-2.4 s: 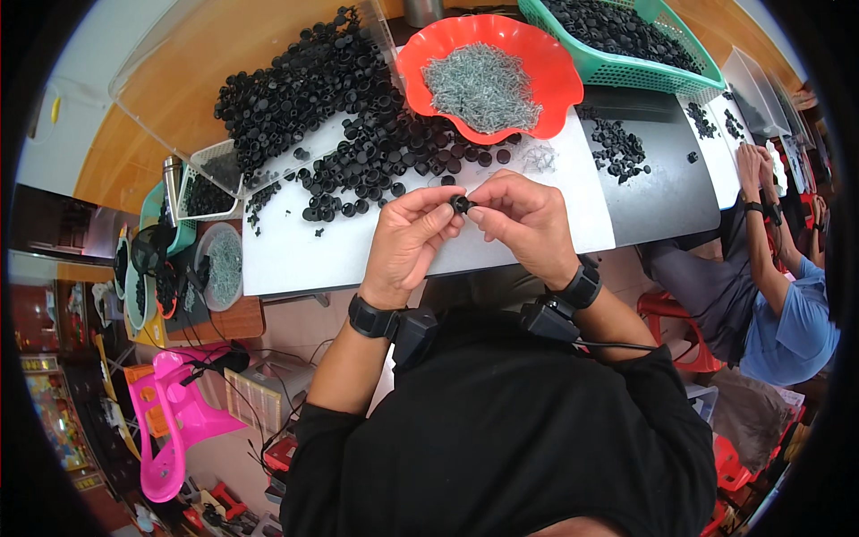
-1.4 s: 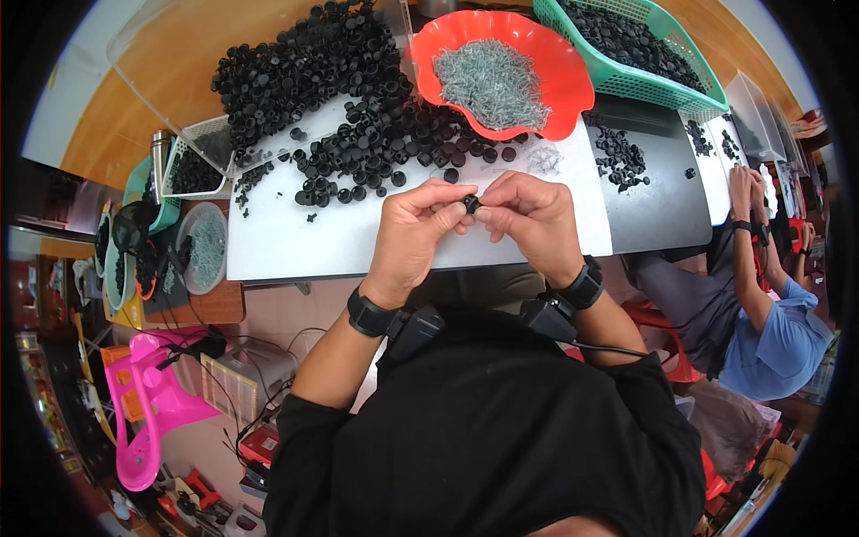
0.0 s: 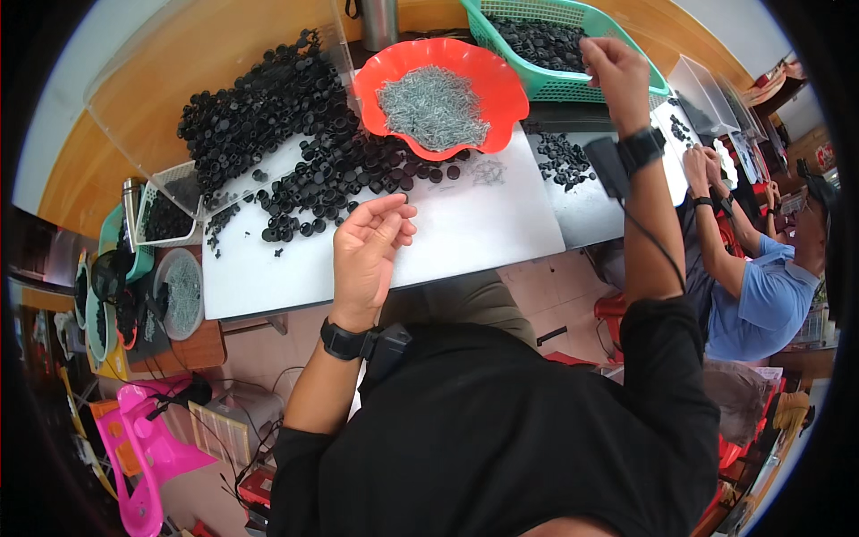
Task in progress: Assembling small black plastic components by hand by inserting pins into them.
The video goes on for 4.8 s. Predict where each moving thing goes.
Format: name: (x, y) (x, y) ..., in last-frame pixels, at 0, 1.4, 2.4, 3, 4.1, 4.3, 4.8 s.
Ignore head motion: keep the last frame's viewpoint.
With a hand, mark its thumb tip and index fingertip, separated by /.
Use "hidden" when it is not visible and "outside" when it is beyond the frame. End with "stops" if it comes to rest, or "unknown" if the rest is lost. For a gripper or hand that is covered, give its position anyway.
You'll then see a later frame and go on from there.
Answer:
small black plastic insert: hidden hidden (300, 169) (392, 220) (409, 216) (407, 218) (414, 220)
left hand: (395, 216)/(403, 198) (411, 230)/(420, 216) (299, 174)/(296, 166) (391, 227)/(393, 216) (401, 220)/(413, 211) (399, 220)/(412, 212) (407, 224)/(418, 214)
right hand: (582, 43)/(580, 44) (468, 188)/(470, 176) (486, 210)/(490, 202) (479, 214)/(485, 207) (479, 190)/(476, 185) (470, 190)/(471, 188) (459, 205)/(462, 205)

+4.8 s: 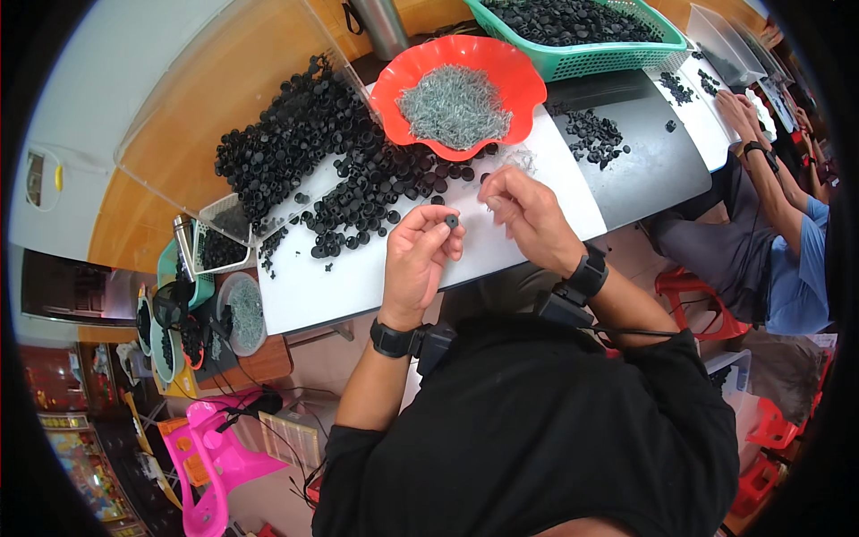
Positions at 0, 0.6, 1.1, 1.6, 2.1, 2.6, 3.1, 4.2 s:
small black plastic insert: (451, 220) (459, 223) (466, 228) (459, 227) (456, 217) (467, 218) (468, 212) (493, 208)
thin metal pin: hidden (468, 226) (470, 222) (466, 215) (456, 219) (462, 219) hidden (484, 210)
left hand: (444, 225)/(454, 213) (455, 229)/(461, 215) (466, 234)/(468, 219) (459, 231)/(463, 215) (447, 227)/(453, 217) (453, 219)/(458, 212) (456, 212)/(462, 207) (323, 252)/(315, 241)
right hand: (492, 200)/(495, 200) (478, 230)/(471, 207) (484, 231)/(478, 213) (475, 223)/(473, 212) (465, 228)/(457, 211) (475, 230)/(476, 217) (476, 218)/(476, 210) (495, 217)/(497, 208)

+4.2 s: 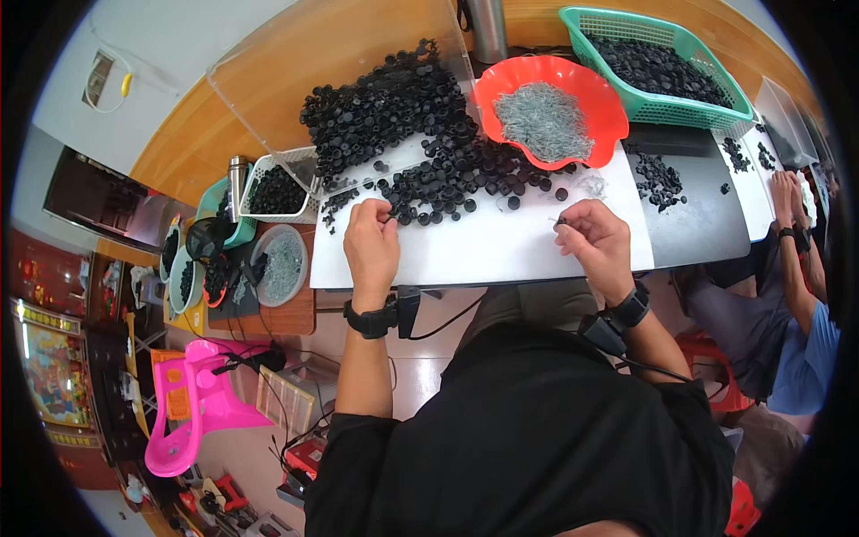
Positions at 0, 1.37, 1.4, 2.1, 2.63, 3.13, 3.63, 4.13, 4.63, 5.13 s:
small black plastic insert: (561, 220) (531, 227) stops
thin metal pin: (553, 220) (523, 230) (523, 230) hidden hidden hidden hidden hidden hidden hidden
round black plastic cap: (384, 216) (495, 222) (501, 222) (524, 228) (514, 233) (520, 233) stops
left hand: (390, 222)/(386, 209) (501, 232)/(495, 214) (507, 234)/(501, 216) (526, 239)/(527, 218) (503, 239)/(511, 218) (509, 236)/(517, 219) stops
right hand: (561, 229)/(565, 221) (541, 236)/(538, 224) (542, 236)/(538, 224) (542, 241)/(537, 224) (540, 245)/(538, 231) stops

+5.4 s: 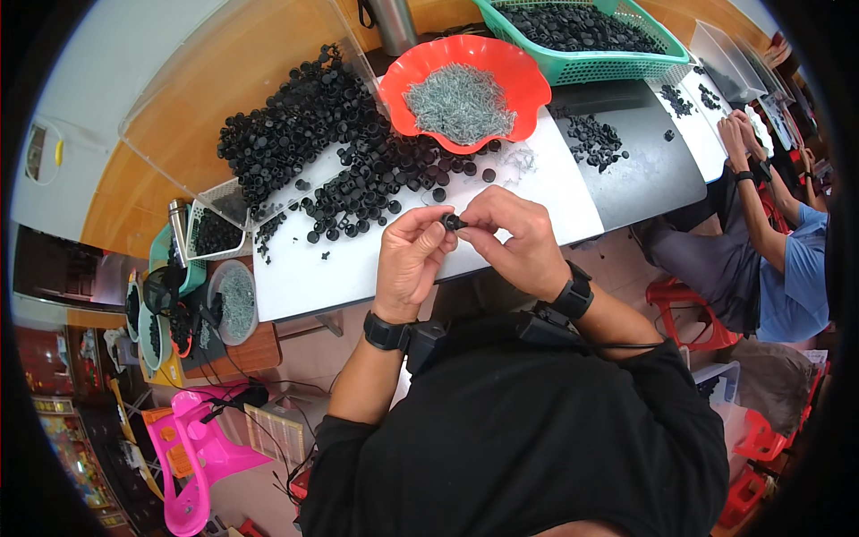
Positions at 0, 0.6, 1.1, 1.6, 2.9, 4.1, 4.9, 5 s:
left hand: (437, 225)/(447, 207) (446, 227)/(451, 209) (457, 228)/(460, 212) (447, 219)/(453, 206) (440, 213)/(445, 197) (396, 226)/(404, 213) (376, 241)/(377, 234) (369, 242)/(370, 235)
right hand: (472, 231)/(477, 220) (474, 229)/(476, 221) (471, 229)/(476, 219) (464, 223)/(477, 211) (462, 224)/(459, 209) (530, 195)/(527, 181) (518, 178)/(515, 173) (520, 177)/(515, 171)

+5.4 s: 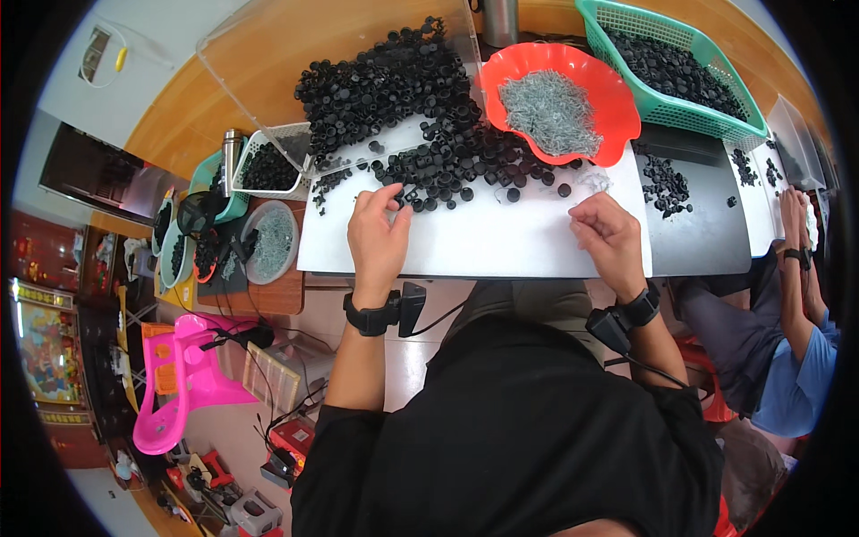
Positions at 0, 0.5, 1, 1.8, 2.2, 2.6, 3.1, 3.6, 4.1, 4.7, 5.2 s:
small black plastic insert: hidden hidden hidden hidden (380, 172) (376, 167) (518, 230) (523, 232) (530, 225) (538, 220) (545, 221)
thin metal pin: (569, 217) (573, 217) (575, 215) (577, 215) (575, 216) (576, 218) (531, 230) (528, 228) (527, 223) (535, 221) (545, 220)
left hand: (403, 214)/(398, 190) (411, 211)/(413, 201) (364, 191)/(360, 175) (367, 183)/(364, 170) (378, 180)/(378, 168) (377, 174)/(374, 166) (515, 239)/(521, 222) (521, 241)/(524, 226) (523, 237)/(531, 220) (533, 231)/(531, 217) (536, 222)/(541, 217)
right hand: (575, 226)/(574, 218) (580, 225)/(577, 218) (582, 223)/(580, 217) (584, 221)/(583, 220) (583, 222)/(581, 219) (584, 225)/(583, 221) (544, 238)/(540, 231) (537, 237)/(539, 227) (552, 219)/(547, 216) (547, 225)/(544, 214) (547, 232)/(548, 220)

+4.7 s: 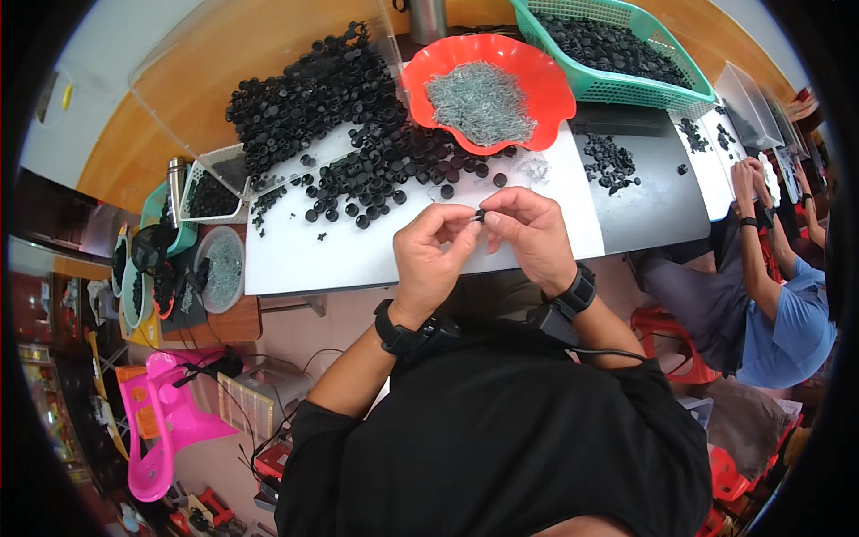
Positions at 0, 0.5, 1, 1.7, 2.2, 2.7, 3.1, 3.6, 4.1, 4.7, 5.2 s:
small black plastic insert: (479, 215) (487, 215) (502, 206) (478, 223) (493, 211) (478, 213) (477, 211) hidden hidden hidden hidden
thin metal pin: (476, 216) (486, 213) (496, 211) (470, 222) (484, 212) hidden hidden hidden hidden hidden hidden
round black plastic cap: hidden hidden hidden (458, 207) (465, 209) (466, 212) (467, 208) (473, 209) (478, 216) (480, 213) (470, 210)
left hand: (475, 226)/(471, 213) (477, 217)/(482, 211) (366, 227)/(349, 214) (456, 221)/(451, 199) (459, 218)/(464, 196) (460, 220)/(464, 198) (460, 217)/(464, 195) (464, 216)/(468, 195) (472, 225)/(478, 206) unknown
right hand: (489, 218)/(485, 208) (490, 226)/(489, 214) (503, 214)/(505, 201) (485, 232)/(478, 216) (496, 224)/(496, 212) (483, 223)/(486, 214) (481, 221)/(484, 211) (485, 218)/(485, 213) (488, 219)/(492, 218) (490, 218)/(499, 217) (478, 215)/(489, 211)

